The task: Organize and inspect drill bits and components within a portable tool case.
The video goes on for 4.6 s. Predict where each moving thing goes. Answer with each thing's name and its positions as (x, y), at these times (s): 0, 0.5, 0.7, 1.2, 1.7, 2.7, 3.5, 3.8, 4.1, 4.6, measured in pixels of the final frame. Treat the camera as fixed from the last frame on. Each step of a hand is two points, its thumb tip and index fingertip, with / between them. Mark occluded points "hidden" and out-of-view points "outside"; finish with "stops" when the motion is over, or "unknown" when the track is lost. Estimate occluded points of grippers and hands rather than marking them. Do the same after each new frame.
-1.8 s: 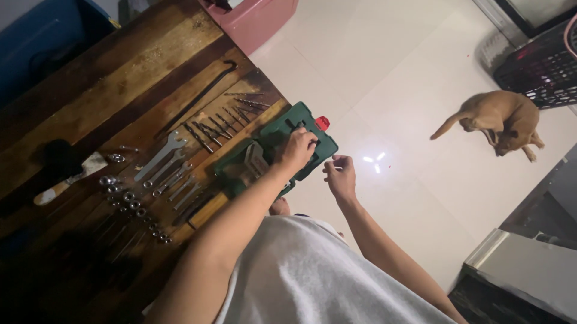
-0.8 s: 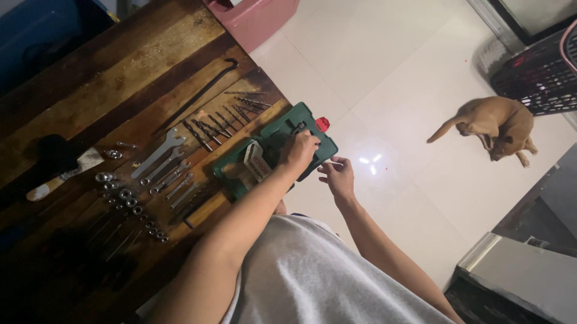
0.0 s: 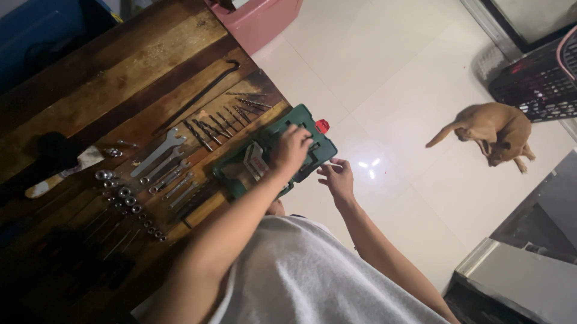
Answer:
green Bosch tool case: (274, 153) (279, 165) (277, 165) (276, 164) stops
left hand: (312, 143)/(309, 138) (233, 160)/(229, 153) (231, 164)/(228, 159) (231, 162)/(227, 157) (248, 187)/(239, 171) (244, 192)/(236, 174) (241, 193)/(237, 177) (238, 192)/(237, 178) (245, 193)/(237, 176) (245, 190)/(237, 172)
right hand: (325, 165)/(332, 161) (314, 176)/(316, 176) (312, 172)/(313, 174) (308, 172)/(313, 177) (264, 194)/(272, 183) (260, 194)/(264, 174) (251, 188)/(267, 171) (256, 181)/(266, 170) (262, 178)/(268, 166) (262, 180)/(269, 166)

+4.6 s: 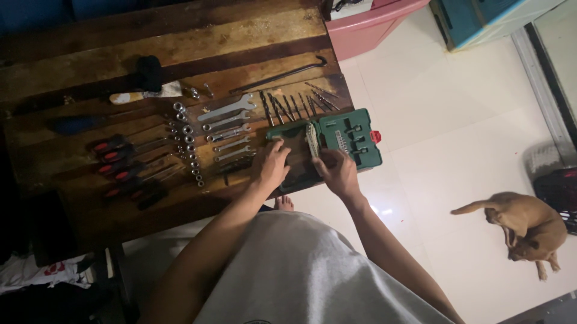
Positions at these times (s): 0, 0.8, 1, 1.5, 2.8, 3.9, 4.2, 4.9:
black and silver drill bit: (267, 109) (266, 109) (265, 109) (272, 108) (294, 126) (304, 126) stops
left hand: (288, 168)/(288, 149) (277, 118)/(267, 118) (275, 118)/(267, 119) (276, 115)/(272, 114) (290, 125)/(285, 128) (303, 124)/(298, 124) (304, 123)/(297, 125) (308, 123)/(302, 123)

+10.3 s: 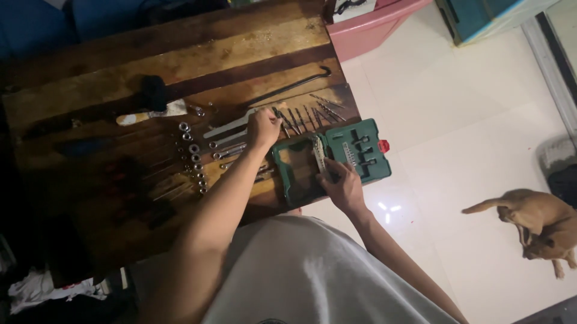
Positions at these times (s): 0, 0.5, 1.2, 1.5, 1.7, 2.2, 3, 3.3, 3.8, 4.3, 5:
black and silver drill bit: (281, 123) (280, 119) (273, 121) (268, 121) (270, 130) (289, 149) (294, 148) (296, 146) (298, 146) stops
left hand: (280, 118)/(276, 118) (283, 118)/(274, 121) (277, 118)/(273, 121) (272, 117)/(266, 121) (272, 130)/(264, 121) (285, 142)/(285, 140) (303, 145)/(296, 144) (304, 143)/(297, 142) (306, 144)/(299, 141) (310, 144)/(302, 143) (312, 142)/(305, 144)

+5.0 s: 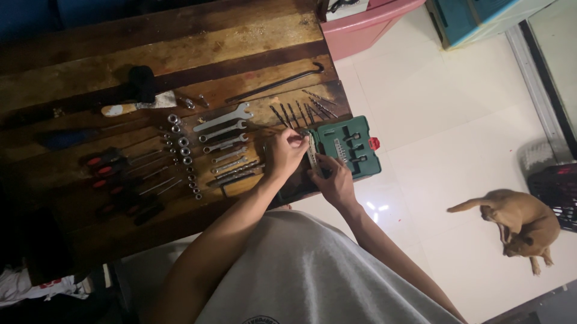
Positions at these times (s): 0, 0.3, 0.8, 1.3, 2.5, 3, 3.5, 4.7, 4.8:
black and silver drill bit: (279, 117) (279, 117) (279, 117) (279, 117) (279, 117) (282, 122) (274, 123) (293, 151) (295, 152)
left hand: (308, 138)/(300, 140) (307, 137)/(301, 141) (309, 136)/(301, 142) (309, 135)/(302, 142) (267, 110)/(279, 101) (276, 105)/(274, 106) (265, 113)/(272, 106) (288, 149)/(281, 142) (294, 150)/(287, 143)

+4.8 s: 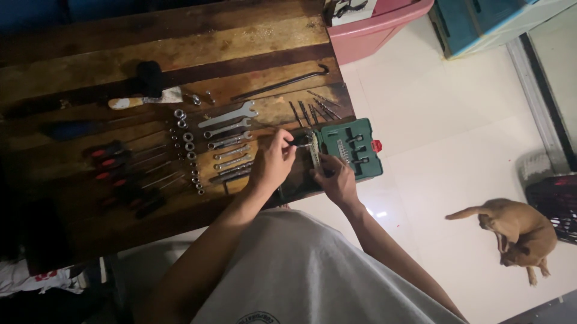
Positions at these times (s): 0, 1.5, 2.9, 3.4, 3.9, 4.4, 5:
black and silver drill bit: (297, 147) (300, 143) (304, 141) stops
left hand: (295, 146)/(288, 138) (298, 145)/(293, 140) (310, 141)/(304, 138) (309, 141)/(304, 138) (310, 138)/(304, 137) (310, 140)/(303, 139) (311, 139)/(301, 140)

